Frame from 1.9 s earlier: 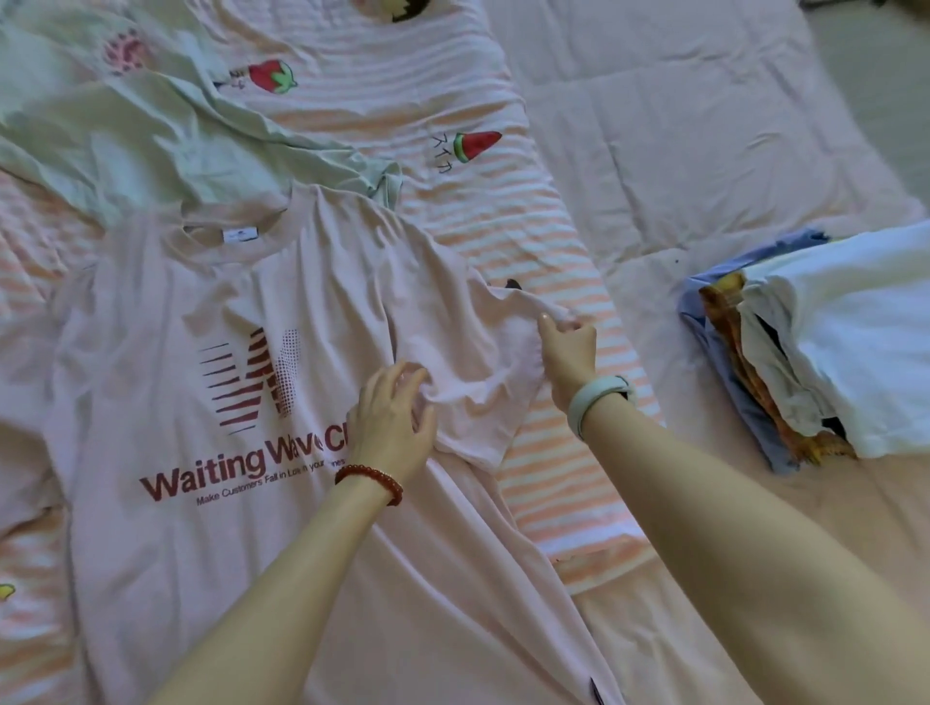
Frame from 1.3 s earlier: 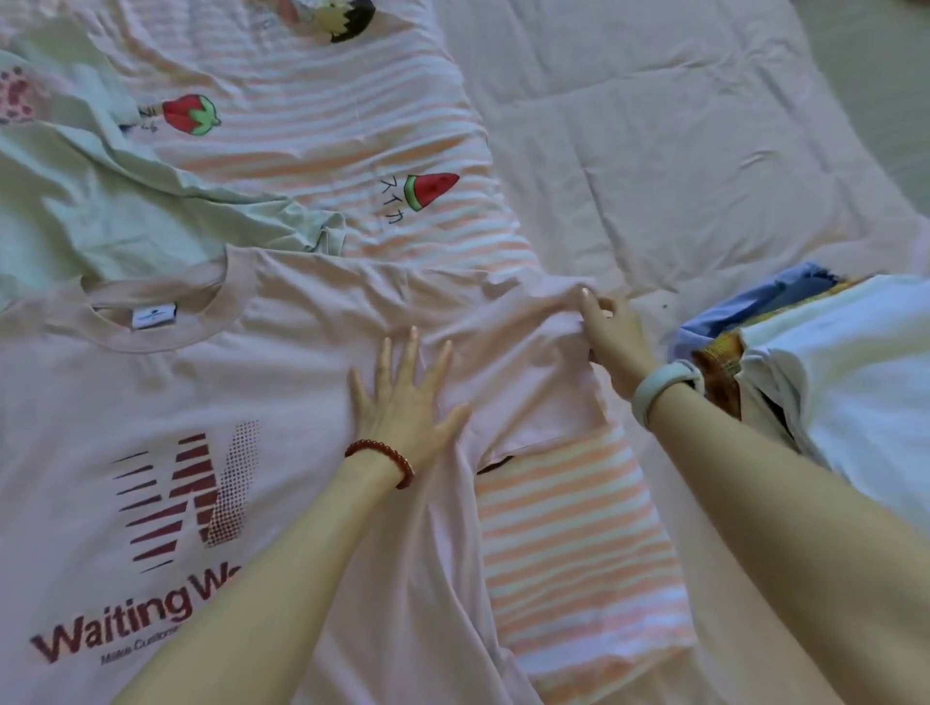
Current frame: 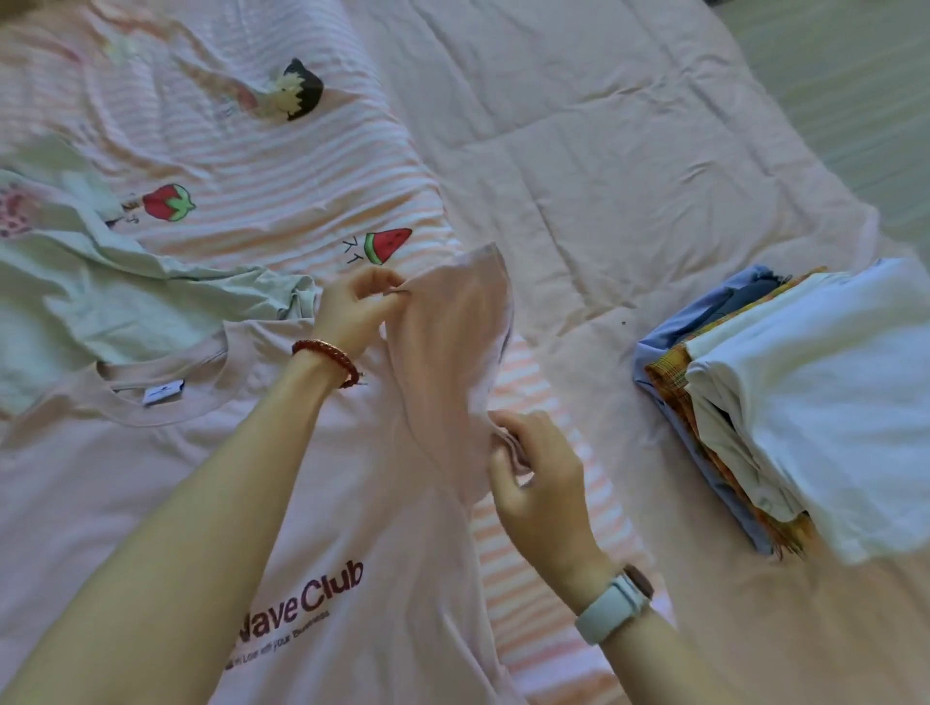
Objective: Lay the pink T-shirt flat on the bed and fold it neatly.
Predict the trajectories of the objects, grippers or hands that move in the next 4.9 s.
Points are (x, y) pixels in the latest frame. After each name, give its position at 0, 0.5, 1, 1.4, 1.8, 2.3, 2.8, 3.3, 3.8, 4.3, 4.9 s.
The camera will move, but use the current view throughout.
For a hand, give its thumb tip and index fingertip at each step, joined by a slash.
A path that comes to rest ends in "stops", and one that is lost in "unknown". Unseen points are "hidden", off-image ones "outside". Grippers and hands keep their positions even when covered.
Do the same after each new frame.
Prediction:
pink T-shirt: (276, 611) (244, 651) (244, 658) (229, 677) (221, 686) (243, 696) outside outside outside outside outside
left hand: (407, 293)/(408, 285) (290, 400)/(288, 400) (249, 410)/(233, 407) (336, 505)/(324, 509) (286, 572)/(269, 569) outside outside outside outside outside outside
right hand: (501, 433)/(485, 417) (440, 564)/(404, 494) (474, 530)/(458, 515) (461, 549)/(414, 506) (402, 585)/(381, 539) outside outside (134, 692)/(135, 671) (160, 585)/(153, 618) (157, 530)/(157, 537) (191, 545)/(177, 563)

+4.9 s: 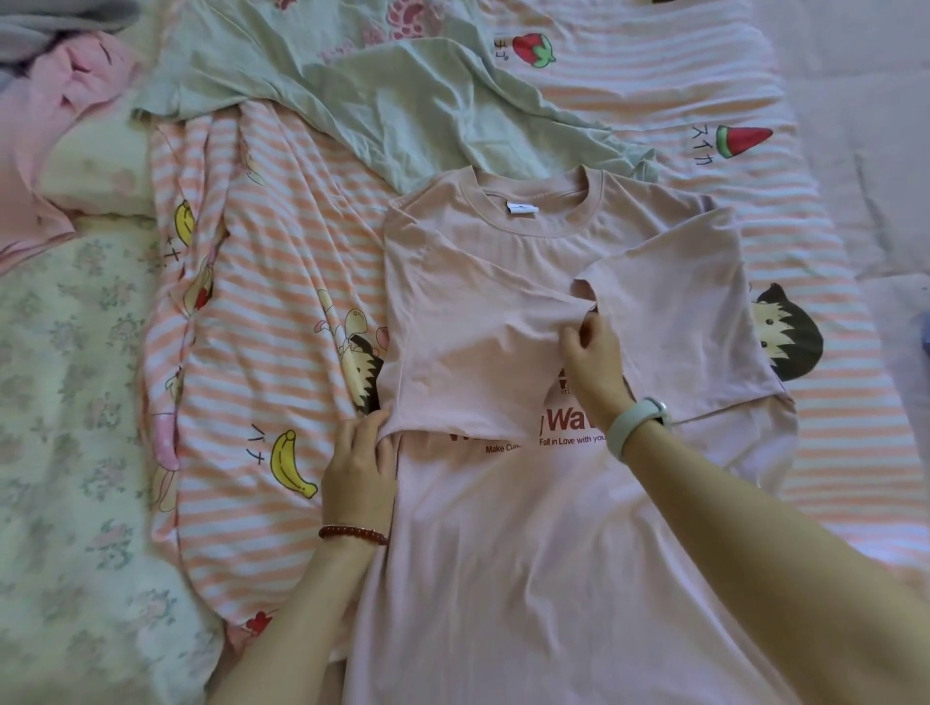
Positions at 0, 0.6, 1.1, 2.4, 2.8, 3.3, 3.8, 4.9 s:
pink T-shirt: (567, 458) (563, 461) (556, 460) (543, 447) (554, 425) (575, 435) (591, 575) (577, 560)
left hand: (381, 442)/(386, 413) (336, 453)/(340, 429) (351, 419)/(353, 410) (432, 242)/(411, 204) (442, 187)/(416, 189) (445, 276)/(440, 270) (428, 582)/(440, 561) (403, 381)/(391, 380)
right hand: (570, 328)/(568, 335) (564, 336)/(555, 343) (561, 311)/(552, 318) (535, 311)/(523, 292) (642, 217)/(661, 171) (688, 280)/(696, 291) (759, 535)/(744, 524) (759, 354)/(749, 346)

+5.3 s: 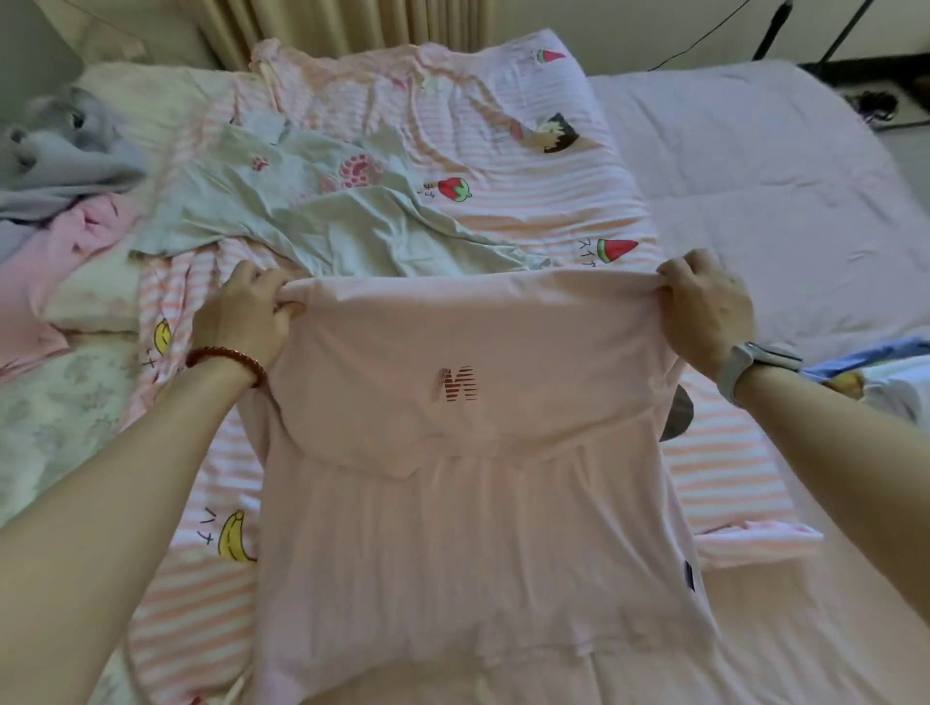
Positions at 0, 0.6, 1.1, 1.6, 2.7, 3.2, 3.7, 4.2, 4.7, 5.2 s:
pink T-shirt: (472, 465) (474, 558) (475, 575) (481, 583) (474, 408) (465, 412) (468, 425) (470, 424) (469, 431) (455, 434)
left hand: (286, 298)/(280, 288) (298, 669)/(317, 650) outside (341, 513)/(331, 483) (367, 408)/(358, 364) (341, 506)/(348, 456) (303, 542)/(334, 501) (429, 498)/(416, 468) (492, 449)/(485, 405) (532, 403)/(526, 364)
right hand: (677, 282)/(669, 270) (699, 597)/(686, 582) (674, 652)/(664, 638) (627, 482)/(629, 450) (607, 376)/(613, 334) (644, 488)/(613, 446) (683, 494)/(643, 471) (655, 453)/(673, 430) (661, 386)/(662, 382) (658, 326)/(656, 331)

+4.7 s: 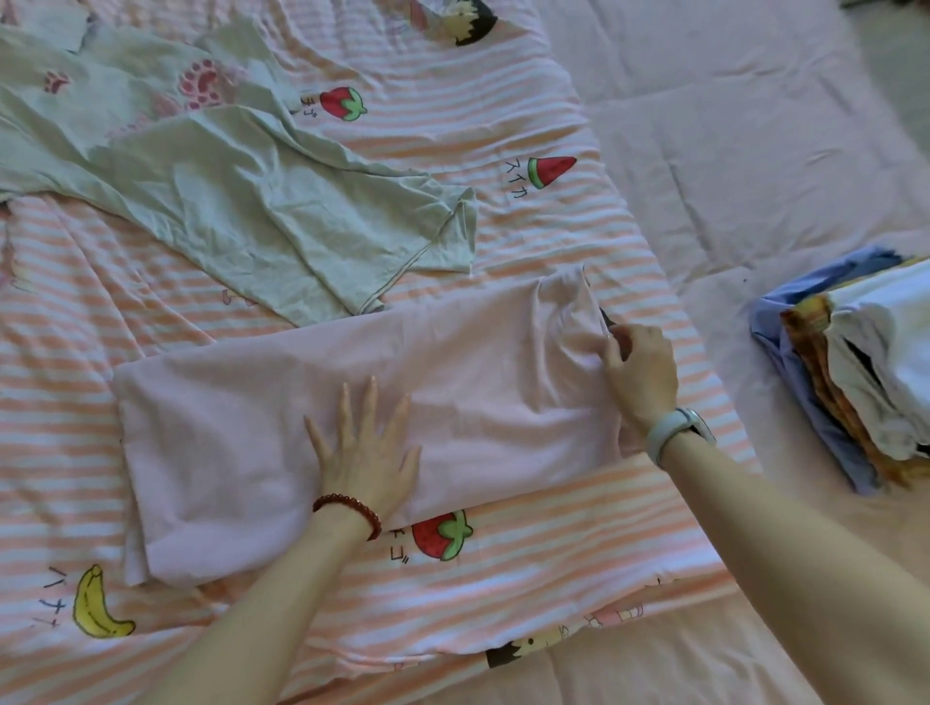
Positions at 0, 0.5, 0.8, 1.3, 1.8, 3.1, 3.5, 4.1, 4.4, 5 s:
pink T-shirt: (385, 422) (371, 425) (364, 430) (376, 428) (354, 433) (256, 461) (263, 463) (256, 451) (254, 449) (266, 442)
left hand: (416, 438)/(403, 385) (462, 374)/(451, 327) (463, 374)/(448, 326) (496, 400)/(486, 350) (420, 426)/(431, 410) (128, 546)/(141, 551) (147, 415)/(135, 423) (115, 369)/(110, 374) (138, 357)/(111, 358) (159, 438)/(149, 463)
right hand: (609, 339)/(611, 334) (604, 263)/(602, 270) (626, 315)/(622, 333) (619, 398)/(634, 404) (564, 393)/(575, 415) (373, 547)/(352, 507) (280, 387)/(268, 359) (264, 324)/(284, 329) (277, 327)/(287, 330) (262, 426)/(250, 385)

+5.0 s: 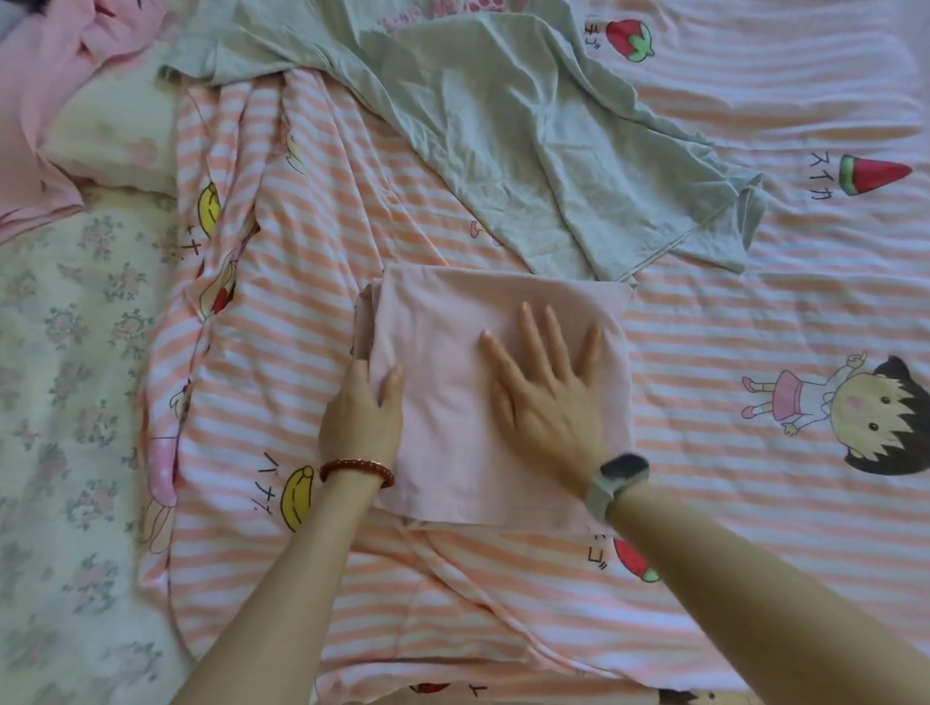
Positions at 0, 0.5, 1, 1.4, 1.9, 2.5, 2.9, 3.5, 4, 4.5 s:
pink T-shirt: (494, 400) (500, 400) (497, 407) (537, 513) outside outside outside outside outside outside
left hand: (392, 362)/(377, 384) (401, 374)/(358, 346) (394, 350)/(383, 367) (394, 418)/(382, 411) outside outside outside outside outside outside
right hand: (496, 382)/(487, 334) (528, 396)/(517, 348) (599, 394)/(607, 388) (653, 479)/(655, 468) outside outside outside outside outside outside

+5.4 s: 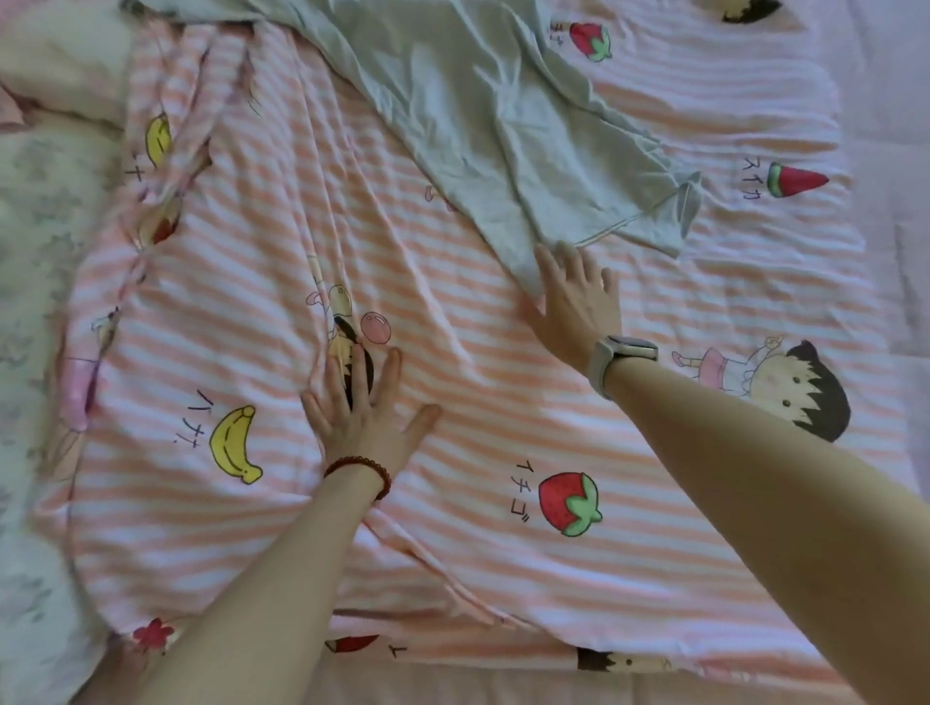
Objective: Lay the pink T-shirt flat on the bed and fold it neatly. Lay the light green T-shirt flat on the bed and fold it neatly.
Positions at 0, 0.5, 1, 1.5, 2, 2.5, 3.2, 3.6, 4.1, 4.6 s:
light green T-shirt: (472, 94) (450, 149) (474, 308) (471, 375) (503, 482) (511, 486) (490, 529) (500, 554) (681, 558) (595, 497)
left hand: (435, 403)/(390, 346) (407, 382)/(383, 349) (508, 658)/(529, 628) (374, 622)/(368, 580) (421, 489)/(404, 450) (442, 491)/(434, 471) (168, 694)/(162, 661) unknown
right hand: (526, 298)/(539, 247) (547, 461)/(523, 445) (593, 591)/(594, 538) (507, 588)/(516, 606) (585, 668)/(579, 646) (542, 484)/(504, 438) (495, 534)/(493, 498) outside unknown

